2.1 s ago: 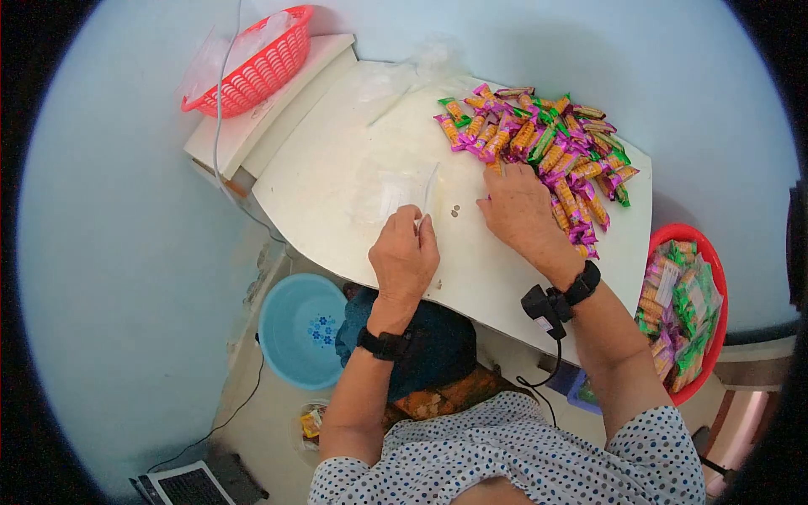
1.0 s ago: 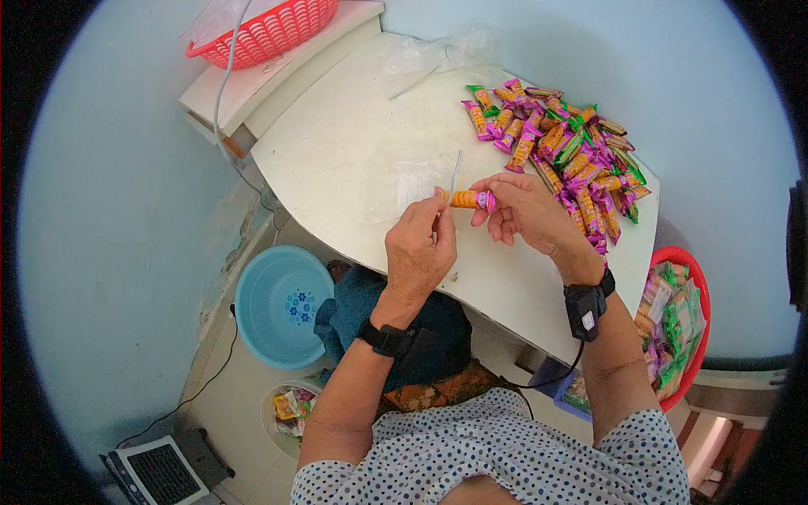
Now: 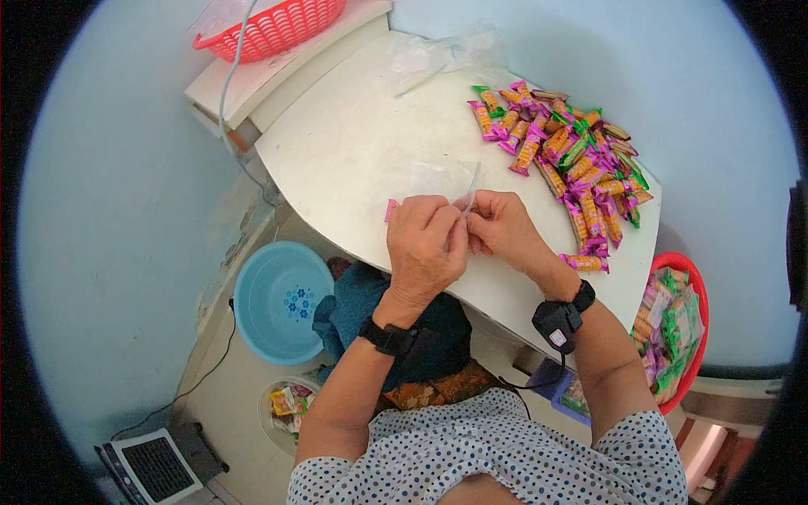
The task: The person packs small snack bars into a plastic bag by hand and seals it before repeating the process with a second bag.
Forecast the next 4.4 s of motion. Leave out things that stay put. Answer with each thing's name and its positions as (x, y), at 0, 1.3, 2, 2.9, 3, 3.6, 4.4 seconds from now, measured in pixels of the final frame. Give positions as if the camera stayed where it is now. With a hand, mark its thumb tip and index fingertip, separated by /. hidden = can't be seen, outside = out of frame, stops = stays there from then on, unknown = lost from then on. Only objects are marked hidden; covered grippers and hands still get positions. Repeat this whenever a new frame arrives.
purple and orange snack bar: (528, 150) (524, 162) (525, 199) (409, 188) (409, 186) (405, 192) (401, 192)
purple and orange snack bar: (583, 263) (583, 263) (583, 263) (583, 263) (583, 263) (583, 263) (545, 239)
right hand: (460, 215)/(452, 219) (519, 179)/(534, 166) (547, 217)/(546, 205) (466, 216)/(461, 207) (465, 216)/(459, 207) (539, 200)/(531, 190) (564, 260)/(573, 248)

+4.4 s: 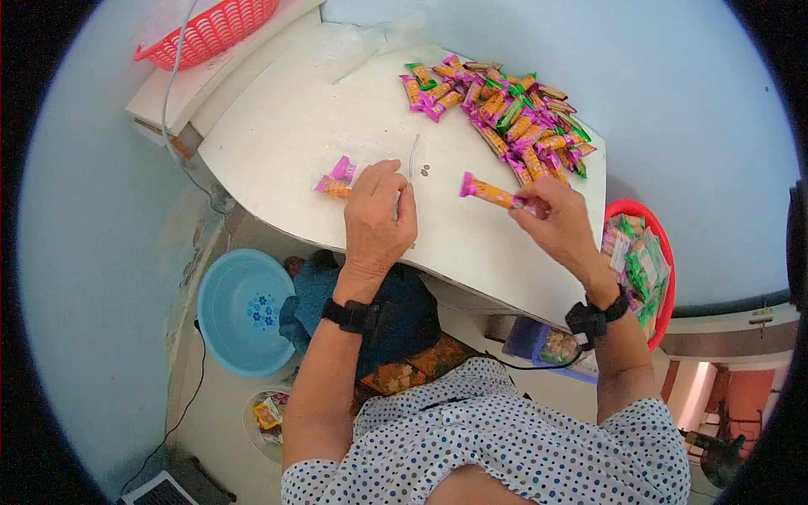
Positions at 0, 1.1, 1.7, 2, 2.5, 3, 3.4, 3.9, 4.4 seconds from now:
clear plastic zip bag: (369, 165) (370, 163) (374, 163) (370, 165) (370, 163) (369, 162) (380, 162) (393, 168) (394, 176)
purple and orange snack bar: (336, 188) (339, 187) (339, 187) (337, 187) (337, 186) (340, 186) (351, 176) (363, 168) (370, 169)
purple and orange snack bar: (345, 170) (349, 170) (350, 170) (347, 170) (345, 170) (349, 169) (364, 161) (380, 158) (384, 162)
purple and orange snack bar: (492, 194) (363, 153) (366, 152) (359, 154) (356, 151) (359, 147) (380, 144) (401, 145) (404, 150)
purple and orange snack bar: (535, 165) (535, 165) (534, 167) (489, 167) (419, 163) (397, 145) (398, 146) (412, 153) (418, 155)
left hand: (403, 187)/(402, 182) (406, 188)/(406, 181) (405, 189)/(407, 183) (407, 190)/(405, 183) (406, 188)/(405, 181) (409, 189)/(410, 184) (413, 195)/(415, 188) (408, 198)/(410, 196) (403, 209)/(397, 191)
right hand: (516, 213)/(523, 200) (417, 167)/(417, 156) (539, 183)/(548, 172) (507, 190)/(511, 174) (426, 175)/(429, 167) (410, 157)/(418, 147) (411, 157)/(426, 156) (429, 176)/(432, 170) (427, 184)/(433, 176)

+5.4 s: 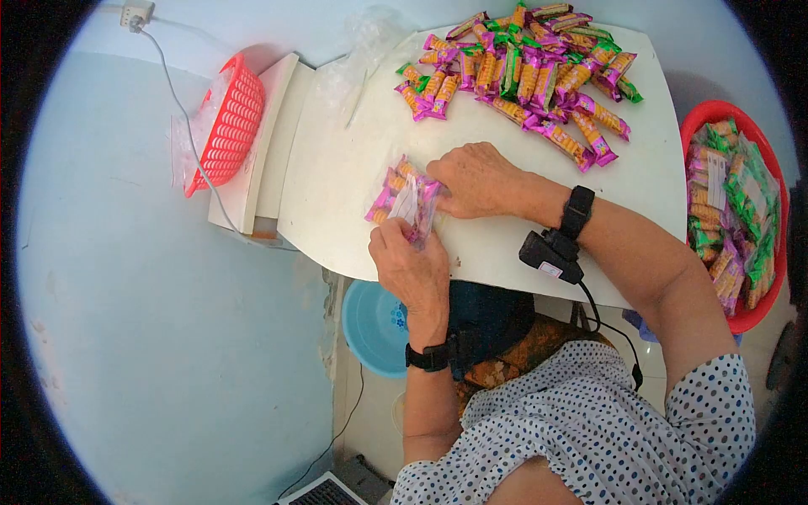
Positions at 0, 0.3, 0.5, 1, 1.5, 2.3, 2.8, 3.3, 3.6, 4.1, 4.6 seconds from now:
clear plastic zip bag: (407, 201) (406, 198) (405, 199) (402, 195) (402, 196) (403, 197) (393, 211) (391, 210) (387, 212) stops
purple and orange snack bar: (380, 216) (379, 215) (379, 215) (376, 215) (376, 217) (376, 224) (372, 232) (372, 231) (371, 234) (369, 235) (357, 237)
purple and orange snack bar: (386, 201) (384, 199) (383, 198) (382, 198) (381, 200) (379, 208) (372, 215) (371, 215) (367, 218) (365, 219) hidden
purple and orange snack bar: (396, 183) (395, 181) (395, 181) (392, 179) (389, 181) (383, 188) (374, 199) (372, 199) (367, 203) (364, 205) hidden
purple and orange snack bar: (414, 175) (412, 173) (411, 172) (408, 167) (404, 168) (396, 173) (384, 186) (378, 186) (372, 190) (367, 193) hidden
purple and orange snack bar: (566, 143) (566, 143) (566, 143) (566, 143) (566, 143) (566, 143) (566, 143) (555, 143) (540, 150) (462, 214) (402, 210)
left hand: (422, 234)/(408, 227) (414, 238)/(407, 217) (416, 236)/(407, 216) (417, 229)/(408, 212) (434, 222)/(423, 200) (445, 220)/(436, 209) (440, 222)/(426, 223) (440, 225)/(433, 231) (438, 226)/(430, 233) (433, 229)/(423, 232) (424, 234)/(410, 232)
right hand: (444, 194)/(452, 183) (445, 191)/(452, 182) (445, 196)/(454, 183) (446, 182)/(447, 173) (444, 181)/(432, 170) (444, 181)/(432, 156) (546, 146)/(545, 121) (581, 164)/(572, 142) (566, 163)/(557, 148) (474, 215)/(465, 215) (429, 217)/(436, 227)

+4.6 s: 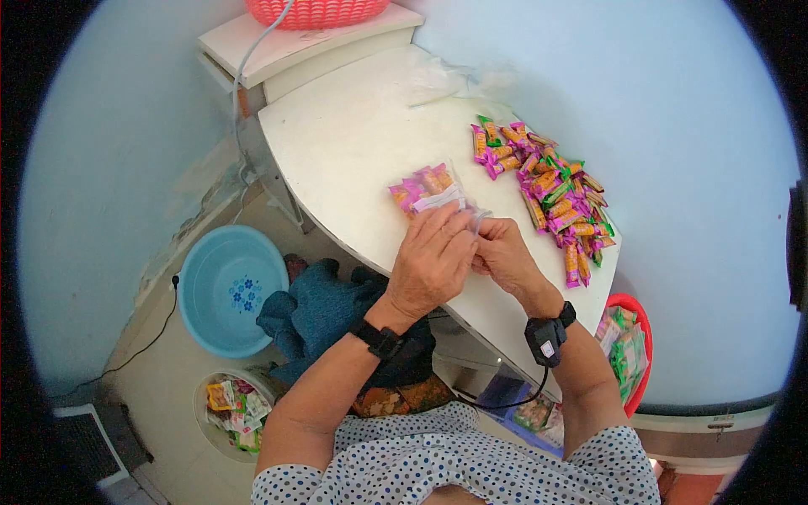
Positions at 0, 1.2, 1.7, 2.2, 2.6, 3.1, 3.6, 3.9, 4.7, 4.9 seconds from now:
purple and orange snack bar: (572, 264) (569, 262) (506, 253) (482, 242) (456, 220) hidden hidden hidden hidden hidden
purple and orange snack bar: (583, 266) (583, 266) (583, 266) (583, 266) (583, 266) (583, 266) (580, 264) (564, 260) (480, 233) (469, 226)
right hand: (460, 235)/(462, 246) (570, 284)/(580, 279) (533, 266)/(524, 283) (500, 247)/(498, 268) (463, 231)/(463, 245) (485, 243)/(482, 256) (581, 284)/(589, 270) (575, 276)/(568, 267) (499, 230)/(481, 233) (486, 224)/(476, 237)

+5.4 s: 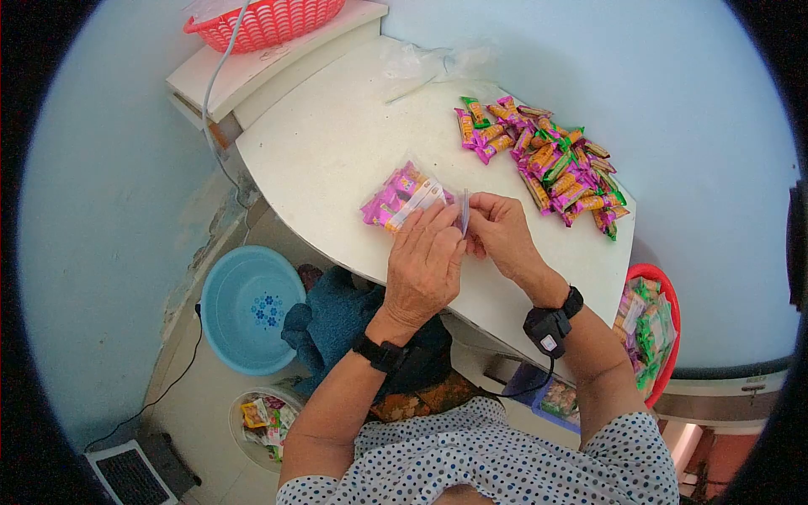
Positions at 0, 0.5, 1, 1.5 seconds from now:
left hand: (461, 240)/(456, 230) (461, 240)/(456, 209) (450, 238)/(454, 202) (447, 236)/(449, 207)
right hand: (458, 208)/(454, 219) (448, 215)/(439, 224) (509, 207)/(510, 199) (547, 210)/(553, 208)

